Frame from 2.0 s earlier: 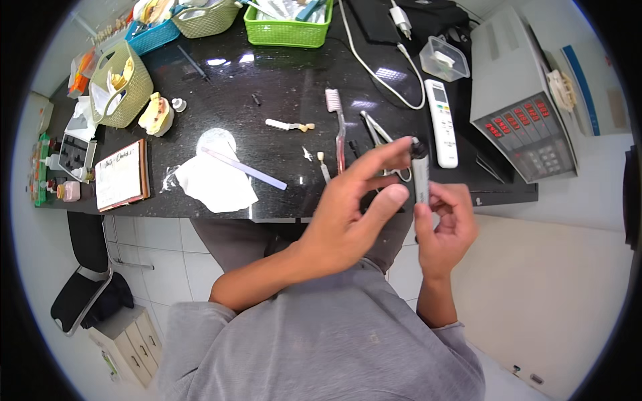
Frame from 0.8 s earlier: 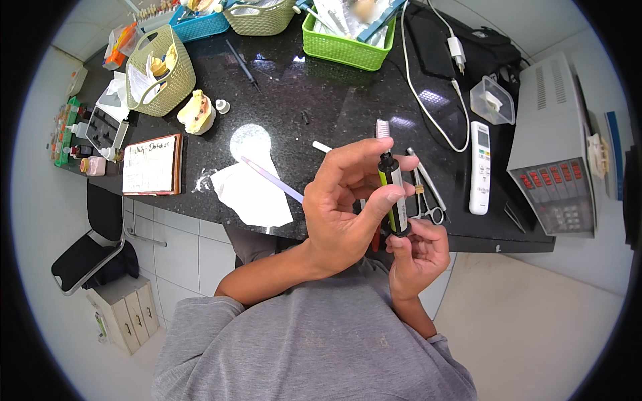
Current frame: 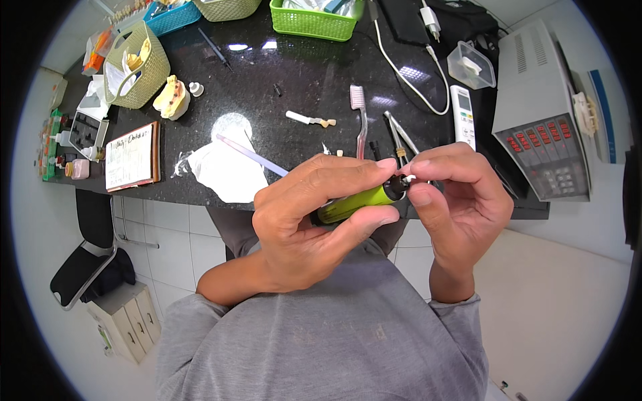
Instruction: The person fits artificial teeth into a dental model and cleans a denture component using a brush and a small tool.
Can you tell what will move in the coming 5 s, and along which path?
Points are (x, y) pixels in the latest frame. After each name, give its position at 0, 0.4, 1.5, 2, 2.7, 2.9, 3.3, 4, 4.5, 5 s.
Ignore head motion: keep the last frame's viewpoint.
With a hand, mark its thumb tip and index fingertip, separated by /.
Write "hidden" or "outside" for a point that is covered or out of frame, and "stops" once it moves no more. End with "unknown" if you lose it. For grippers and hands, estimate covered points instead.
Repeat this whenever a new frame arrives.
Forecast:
green and black paste syringe: (359, 202) (361, 205) (357, 206) (361, 204) (316, 234) (293, 217) (282, 200) (288, 199) (295, 195) (295, 187)
small black syringe cap: (277, 90) (277, 90) (277, 90) (277, 90) (277, 90) (276, 88) (269, 160) (276, 180) (272, 185) (275, 180)
left hand: (390, 215)/(384, 167) (392, 223)/(389, 179) (377, 217)/(374, 173) (374, 219)/(370, 178) (309, 235)/(295, 191) (278, 218)/(255, 181) (260, 205)/(243, 180) (263, 214)/(245, 187) (268, 211)/(247, 183) (269, 199)/(250, 179)
right hand: (407, 189)/(421, 166) (407, 197)/(420, 179) (394, 196)/(409, 179) (393, 193)/(397, 175) (334, 108)/(330, 95) (283, 89)/(286, 78) (288, 153)/(268, 143) (296, 175)/(280, 166) (299, 178)/(280, 170) (292, 178)/(284, 165)

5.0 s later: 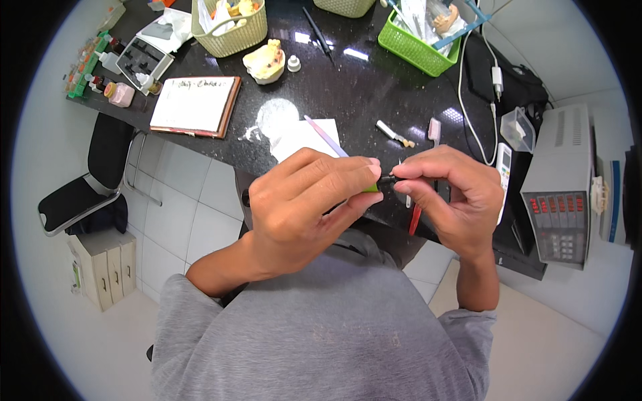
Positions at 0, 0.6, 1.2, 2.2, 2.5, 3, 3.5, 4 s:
green and black paste syringe: (356, 190) hidden outside outside outside outside outside hidden
right hand: (401, 183)/(403, 170) (474, 188)/(473, 182) (496, 247)/(496, 242) (526, 250)/(529, 246) (594, 251)/(590, 246) (603, 213)/(600, 209) (600, 211)/(599, 209) (609, 224)/(609, 221)

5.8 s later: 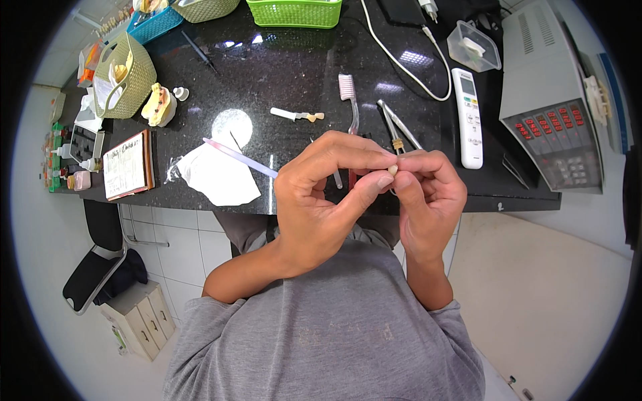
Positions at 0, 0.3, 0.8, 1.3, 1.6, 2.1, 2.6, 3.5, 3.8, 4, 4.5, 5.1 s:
ivory artificial tooth crown: (392, 169) (393, 172) (386, 172) (383, 182) (352, 180) (318, 175) (312, 188) (279, 191) (270, 192) (259, 184) (267, 180) (275, 178)
tooth shade tab with grey handle: (337, 177) (337, 177) (337, 177) (337, 177) (337, 177) (337, 177) (337, 177) (337, 177) (337, 177) (321, 176) (284, 171) (301, 165)
left hand: (386, 179)/(387, 160) (386, 183)/(390, 161) (378, 180)/(384, 160) (369, 191)/(377, 170) (342, 189)/(345, 169) (314, 189)/(306, 161) (315, 203)/(308, 178) (299, 239)/(301, 225) (266, 197)/(262, 184) (257, 191)/(252, 178) (260, 184)/(263, 170) (268, 182)/(269, 171)
right hand: (400, 176)/(399, 165) (400, 178)/(398, 165) (389, 180)/(390, 166) (387, 186)/(389, 175) (358, 183)/(356, 172) (325, 173)/(317, 163) (319, 189)/(320, 177) (316, 228)/(315, 225) (337, 160)/(347, 147) (327, 144)/(326, 135) (284, 167)/(286, 157) (304, 160)/(307, 152)

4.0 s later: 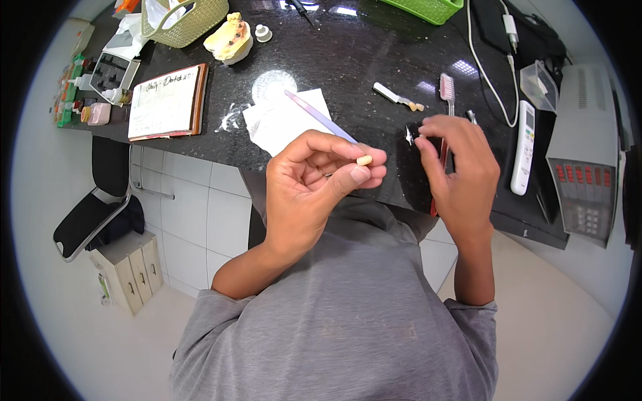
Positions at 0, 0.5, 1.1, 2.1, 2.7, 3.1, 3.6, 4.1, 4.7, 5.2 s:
ivory artificial tooth crown: (364, 160) (373, 158) (380, 158) hidden hidden (434, 177) hidden hidden hidden hidden
tooth shade tab with grey handle: (434, 173) (396, 155) (404, 152) (413, 122) stops
left hand: (359, 167)/(357, 152) (364, 161)/(369, 147) (371, 161)/(373, 149) (397, 175)/(399, 165) (409, 172)/(403, 163) (437, 179)/(430, 170) (422, 179)/(417, 168) (422, 178)/(415, 167) (422, 174)/(415, 163) (417, 173)/(412, 164)
right hand: (426, 138)/(431, 130) (407, 152)/(407, 142) (420, 150)/(423, 143) (410, 178)/(417, 169) (554, 158)/(554, 149) (624, 223)/(626, 218) (628, 191)/(627, 191) (628, 185)/(626, 187) (629, 184)/(626, 190) (629, 190)/(627, 191)

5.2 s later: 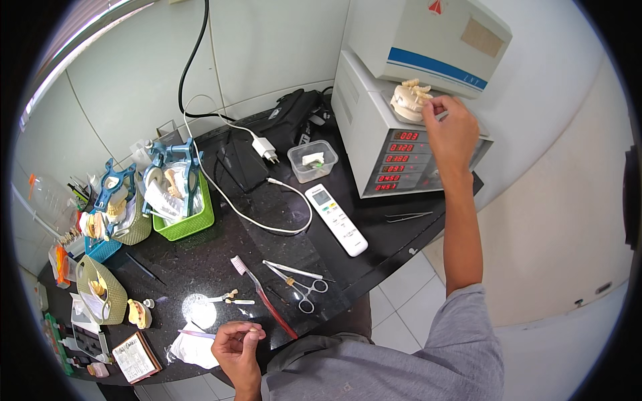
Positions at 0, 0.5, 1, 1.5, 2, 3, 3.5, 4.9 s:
ivory artificial tooth crown: hidden hidden hidden hidden (258, 291) (250, 311) (249, 314) hidden
left hand: (255, 330)/(248, 328) (253, 329)/(247, 327) (252, 328)/(246, 326) (252, 327)/(247, 324) (242, 302)/(241, 287) (214, 327)/(219, 319) (221, 331)/(218, 318) unknown
right hand: (431, 104)/(432, 106) (429, 105)/(431, 107) (425, 103)/(430, 107) (426, 104)/(433, 109) (453, 112)/(458, 113) (241, 322)/(232, 310) (235, 320)/(227, 311) (245, 326)/(236, 315)

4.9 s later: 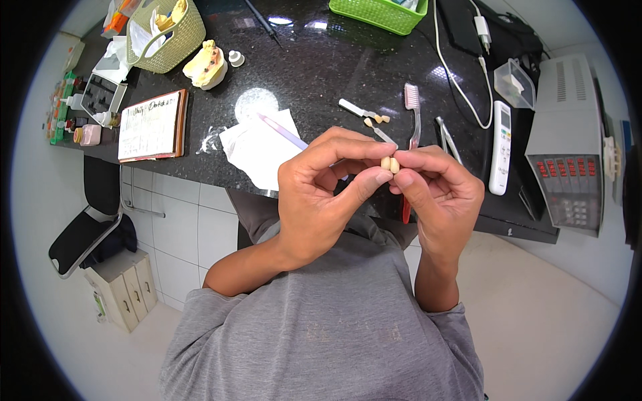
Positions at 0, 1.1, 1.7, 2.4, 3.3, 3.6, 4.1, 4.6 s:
ivory artificial tooth crown: (394, 165) hidden hidden (367, 64) (458, 80) (508, 132) (512, 118) (506, 114)
plaster dental model on a metal hinge: outside outside hidden hidden hidden (302, 11) (420, 94) (421, 92)
right hand: (399, 175)/(400, 153) (345, 72)/(341, 65) (367, 69)/(365, 60) (384, 69)/(379, 55) (463, 95)/(467, 70) (506, 145)/(517, 118) (512, 130)/(517, 100) (506, 135)/(522, 114)

